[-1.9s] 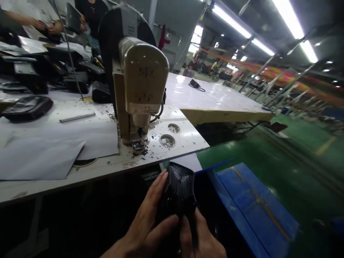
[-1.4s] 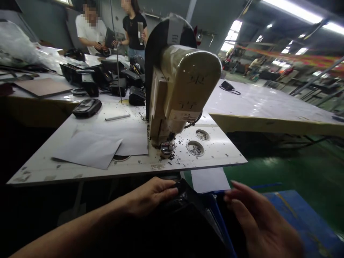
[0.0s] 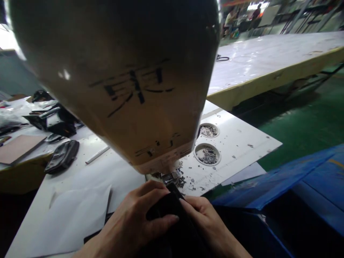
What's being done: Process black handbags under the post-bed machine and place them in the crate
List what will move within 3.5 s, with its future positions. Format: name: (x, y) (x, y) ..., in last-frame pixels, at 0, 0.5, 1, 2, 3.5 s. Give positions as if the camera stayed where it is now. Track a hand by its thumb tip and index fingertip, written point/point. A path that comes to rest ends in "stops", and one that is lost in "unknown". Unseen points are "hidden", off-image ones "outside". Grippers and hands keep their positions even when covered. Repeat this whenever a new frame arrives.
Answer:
black handbag: (171, 231) (169, 214) (170, 213) (168, 209) (167, 208)
left hand: (174, 217)/(174, 196) (161, 205)/(166, 178) (156, 197)/(157, 173) (154, 194)/(153, 172) (155, 194)/(152, 177)
right hand: (179, 199)/(182, 220) (177, 188)/(184, 211) (179, 183)/(178, 202) (178, 179)/(178, 198) (178, 179)/(177, 197)

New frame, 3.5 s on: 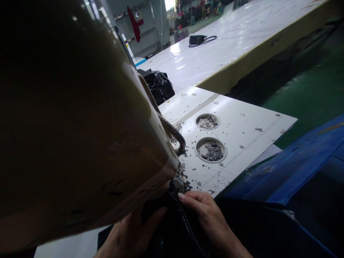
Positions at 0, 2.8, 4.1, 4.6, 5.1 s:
black handbag: (172, 231) (178, 59) (172, 81) stops
right hand: (178, 193)/(182, 212) (179, 63)/(189, 56) (188, 100)/(190, 90) outside outside

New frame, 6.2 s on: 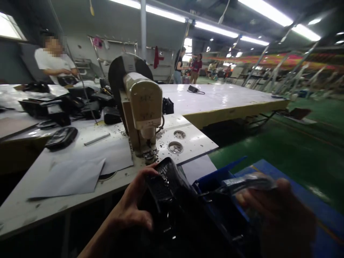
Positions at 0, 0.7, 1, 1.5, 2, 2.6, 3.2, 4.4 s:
black handbag: (183, 211) (153, 219) (153, 216) (155, 207) (151, 208) (148, 214) (142, 194) (145, 165)
left hand: (151, 231)/(157, 176) (146, 213)/(136, 210) (144, 203)/(135, 213) (155, 201)/(156, 188) (145, 201)/(150, 196) (142, 212)/(145, 205) (143, 183)/(149, 175) (144, 151)/(148, 148)
right hand: (270, 183)/(247, 192) (175, 200)/(173, 186) (170, 197)/(164, 205) (166, 190)/(169, 208) (172, 194)/(173, 185) (158, 194)/(152, 202) (152, 177)/(152, 191) (150, 152)/(150, 165)

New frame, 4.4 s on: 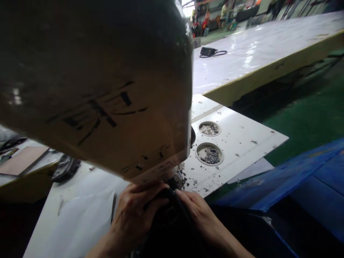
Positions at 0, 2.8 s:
black handbag: (171, 228) outside
left hand: (163, 194)/(169, 187) outside
right hand: (174, 189)/(178, 210) outside

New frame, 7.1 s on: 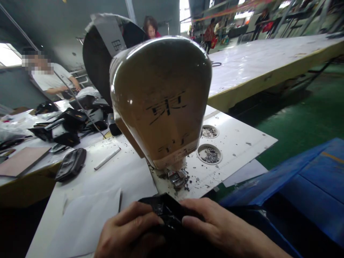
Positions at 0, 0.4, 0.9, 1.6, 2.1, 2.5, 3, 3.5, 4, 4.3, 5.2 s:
black handbag: (172, 231) (176, 216) (178, 207) (178, 203) (178, 200) (178, 201) (178, 199) (178, 200) (177, 201) (177, 201) (184, 223)
left hand: (160, 232)/(165, 224) (170, 191)/(175, 187) (172, 187)/(172, 179) (168, 186)/(163, 179) (169, 182)/(165, 176) (168, 182)/(163, 176) (168, 182)/(161, 176) (167, 182)/(161, 174) (167, 182)/(162, 176) (167, 182)/(163, 175) (174, 195)/(176, 185)
right hand: (181, 217)/(177, 217) (188, 194)/(179, 196) (184, 185)/(184, 201) (185, 179)/(188, 197) (187, 176)/(189, 196) (188, 176)/(191, 197) (188, 176)/(192, 197) (185, 177)/(188, 196) (186, 176)/(188, 195) (185, 176)/(190, 196) (189, 188)/(191, 204)

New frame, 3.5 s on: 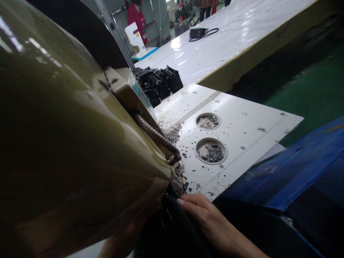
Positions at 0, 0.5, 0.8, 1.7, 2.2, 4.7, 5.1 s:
black handbag: (169, 229) (167, 233) (167, 233) outside outside hidden hidden
left hand: (155, 203)/(150, 191) (156, 203)/(151, 193) (156, 203)/(152, 192) (160, 230)/(160, 219) outside unknown
right hand: (175, 197)/(183, 221) (175, 197)/(182, 221) (174, 198)/(184, 221) (179, 217)/(186, 235) outside unknown

